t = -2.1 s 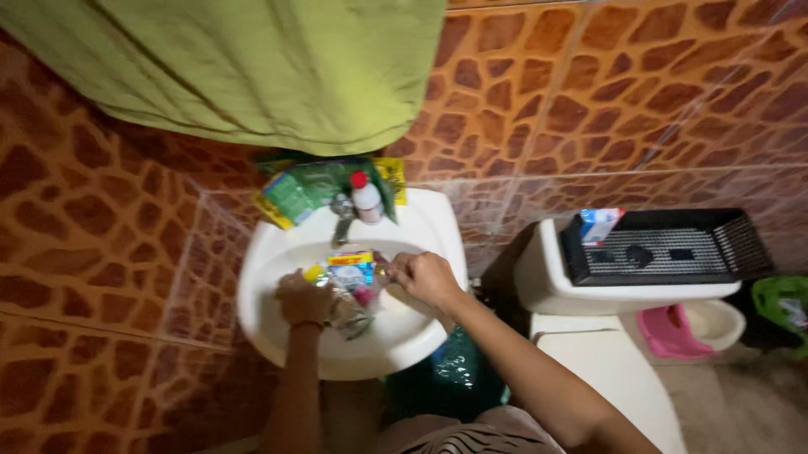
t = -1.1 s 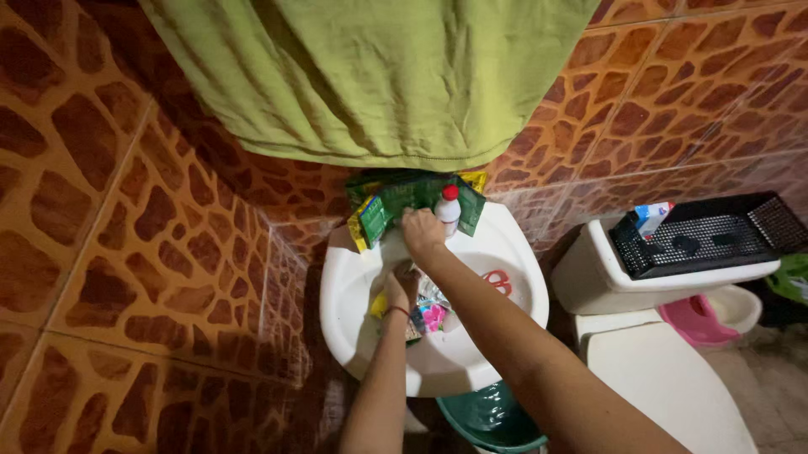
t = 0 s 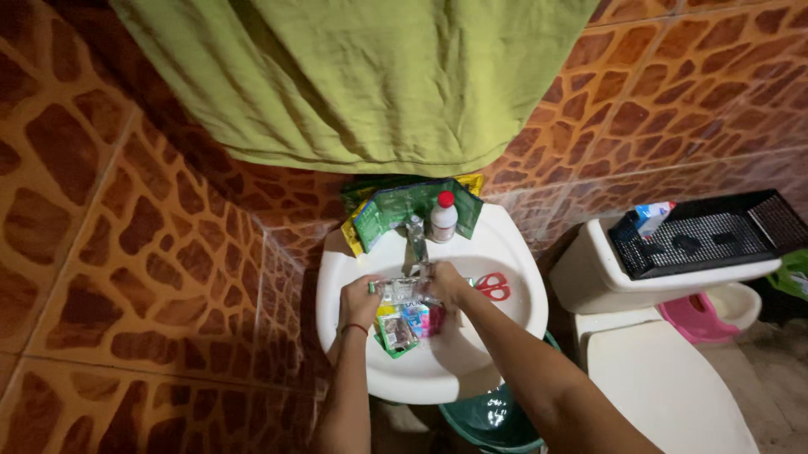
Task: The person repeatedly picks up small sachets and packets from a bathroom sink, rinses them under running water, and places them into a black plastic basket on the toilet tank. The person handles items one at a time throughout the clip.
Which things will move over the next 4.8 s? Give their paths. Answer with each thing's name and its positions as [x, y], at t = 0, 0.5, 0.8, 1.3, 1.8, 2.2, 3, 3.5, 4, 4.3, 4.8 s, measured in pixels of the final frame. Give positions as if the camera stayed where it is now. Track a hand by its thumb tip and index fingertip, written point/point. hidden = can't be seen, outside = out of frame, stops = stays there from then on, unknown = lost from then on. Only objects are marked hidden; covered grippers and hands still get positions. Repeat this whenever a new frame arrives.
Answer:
silver and dark green foil sachet: [404, 290] [439, 272] [448, 276] [395, 283] [453, 280] [451, 285] [419, 289] [434, 295] [448, 297] [481, 286] [534, 259]
left hand: [382, 286]/[383, 278] [423, 281]/[416, 274] [422, 279]/[433, 269] [368, 288]/[374, 281] [435, 279]/[433, 275] [438, 278]/[429, 276] [421, 229]/[411, 224] [422, 229]/[416, 219] [422, 232]/[410, 217] [474, 293]/[468, 282] [540, 265]/[535, 258]
right hand: [417, 282]/[412, 280] [449, 282]/[437, 272] [469, 278]/[457, 270] [415, 287]/[403, 277] [468, 278]/[458, 269] [464, 281]/[457, 273] [438, 291]/[424, 280] [456, 293]/[443, 282] [482, 290]/[470, 284] [506, 285]/[500, 279] [553, 262]/[550, 259]

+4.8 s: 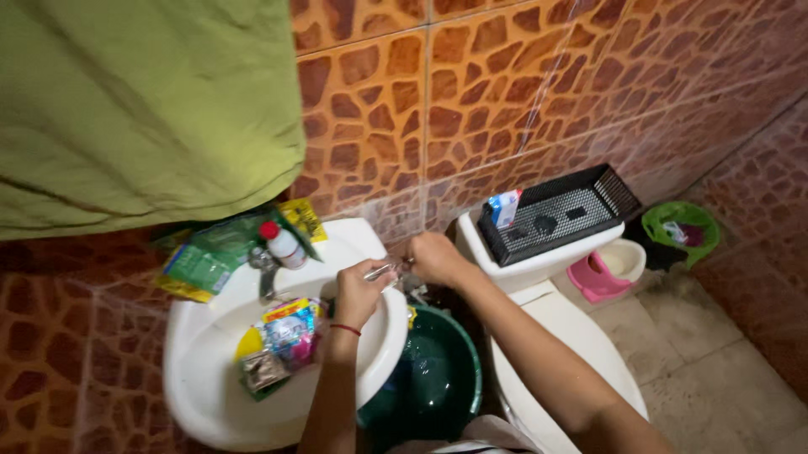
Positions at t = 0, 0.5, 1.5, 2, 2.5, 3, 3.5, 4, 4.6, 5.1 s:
silver and dark green foil sachet: [386, 269] [513, 215] [532, 201] [524, 203] [530, 200] [548, 199] stops
blue Downy sachet: [292, 330] [292, 330] [292, 330] [292, 330] [292, 330] [292, 330] [303, 318] [304, 325] [306, 309] [299, 303]
left hand: [393, 274]/[390, 267] [447, 275]/[448, 272] [450, 270]/[447, 269] [448, 269]/[443, 267] [421, 263]/[430, 260] [294, 321]/[258, 319] [299, 306]/[285, 303] [288, 311]/[284, 299] [281, 322]/[299, 304] [305, 288]/[296, 301]
right hand: [405, 269]/[403, 266] [535, 217]/[529, 210] [547, 195]/[545, 190] [544, 200]/[544, 203] [538, 190]/[546, 186] [372, 288]/[367, 286] [315, 325]/[319, 311] [307, 311]/[305, 317] [286, 349]/[276, 315] [307, 311]/[298, 304]

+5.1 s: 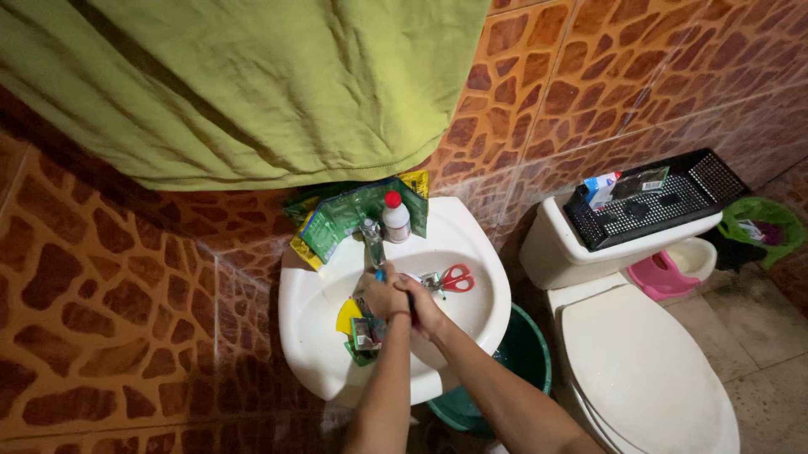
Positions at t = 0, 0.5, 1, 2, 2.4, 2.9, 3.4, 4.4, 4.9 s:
blue Downy sachet: [385, 277] [408, 292] [376, 288] [410, 292] [453, 273] [583, 243] [640, 212] [678, 178] [681, 167]
left hand: [389, 264]/[377, 277] [367, 255]/[373, 271] [344, 267]/[346, 275] [386, 260]/[397, 271] [408, 251]/[421, 252] [584, 204]/[566, 215] [553, 196]/[539, 216] [536, 226]/[524, 245] [537, 227]/[523, 249]
right hand: [400, 284]/[388, 278] [415, 284]/[414, 285] [389, 264]/[389, 271] [411, 277]/[424, 289] [465, 255]/[474, 254] [574, 233]/[567, 214] [659, 203]/[657, 202] [695, 164]/[692, 163] [697, 157]/[701, 144]

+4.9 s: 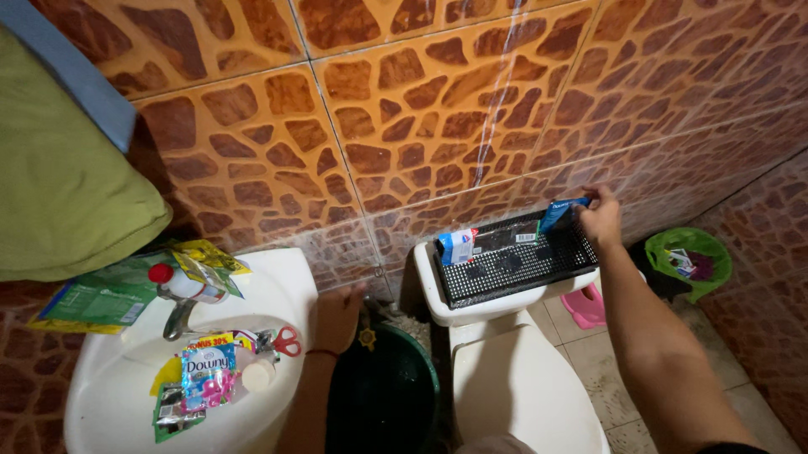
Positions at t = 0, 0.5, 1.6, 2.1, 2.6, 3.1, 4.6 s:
blue Downy sachet: [563, 213] [555, 214] [533, 220] stops
blue Downy sachet: [210, 371] [210, 371] [219, 353] [219, 340] [222, 335] [194, 344] [229, 317]
left hand: [363, 286]/[352, 306] [362, 286]/[355, 302] [217, 341]/[189, 334] [217, 317]/[222, 321] [207, 310]/[213, 327] [179, 320]/[189, 324] [238, 331]/[242, 327]
right hand: [577, 205]/[583, 190] [574, 205]/[573, 190] [261, 333]/[250, 331] [235, 333]/[234, 329] [240, 330]/[238, 330] [214, 347]/[216, 345] [235, 308]/[236, 316]

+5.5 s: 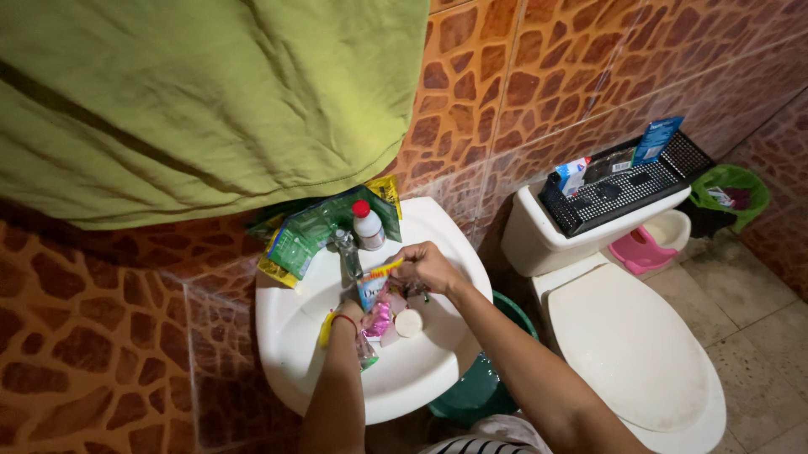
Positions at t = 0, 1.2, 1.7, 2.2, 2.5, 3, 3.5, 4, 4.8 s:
blue Downy sachet: [375, 285] [376, 282] [392, 281] [403, 287] [386, 293] [360, 305] [358, 298] [355, 304] [369, 296]
left hand: [368, 284]/[380, 297] [365, 286]/[375, 293] [373, 280]/[375, 279] [352, 277]/[357, 283] [353, 286]/[363, 280] [356, 291]/[353, 286] [350, 288]/[352, 281] [352, 290]/[351, 281] [359, 292]/[359, 284]
right hand: [392, 271]/[390, 269] [397, 286]/[391, 282] [419, 276]/[413, 273] [422, 276]/[417, 275] [399, 270]/[392, 272] [369, 296]/[368, 286] [359, 289]/[358, 288] [356, 291]/[355, 288] [376, 292]/[369, 282]

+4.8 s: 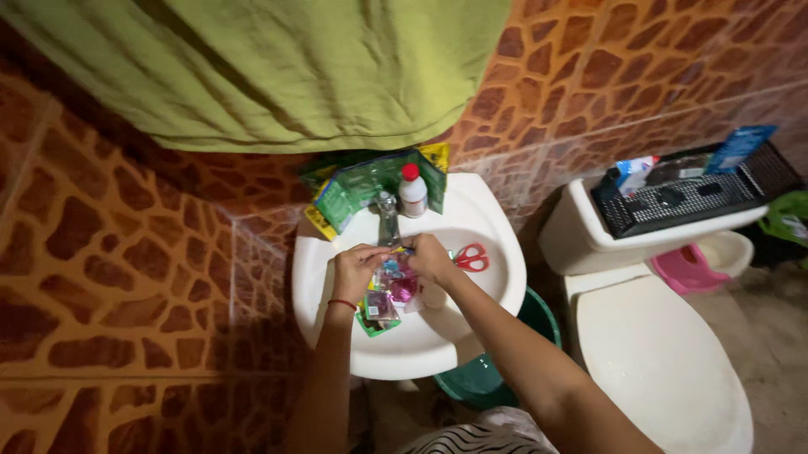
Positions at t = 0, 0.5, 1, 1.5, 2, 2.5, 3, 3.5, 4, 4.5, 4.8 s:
blue Downy sachet: [395, 262] [442, 246] [589, 194] [743, 160] [711, 154] [712, 156] [728, 157] stops
pink foil sachet: [403, 289] [403, 289] [403, 289] [403, 289] [403, 289] [403, 289] [403, 289] [405, 262] [397, 268] [402, 264] [404, 266]
left hand: [386, 257]/[387, 250] [397, 261]/[398, 255] [389, 243]/[394, 244] [394, 251]/[398, 265] [457, 250]/[463, 255] [435, 265]/[434, 262] [425, 253]/[424, 252] [387, 240]/[387, 245] [383, 250]/[383, 251] [394, 263]/[378, 254] [396, 256]/[391, 253]
right hand: [401, 261]/[396, 250] [453, 240]/[454, 239] [614, 184]/[622, 183] [778, 155]/[777, 146] [732, 150]/[733, 147] [729, 144]/[756, 130] [682, 143]/[682, 135] [462, 240]/[451, 235] [394, 238]/[388, 243] [390, 241]/[384, 248] [388, 241]/[385, 248]

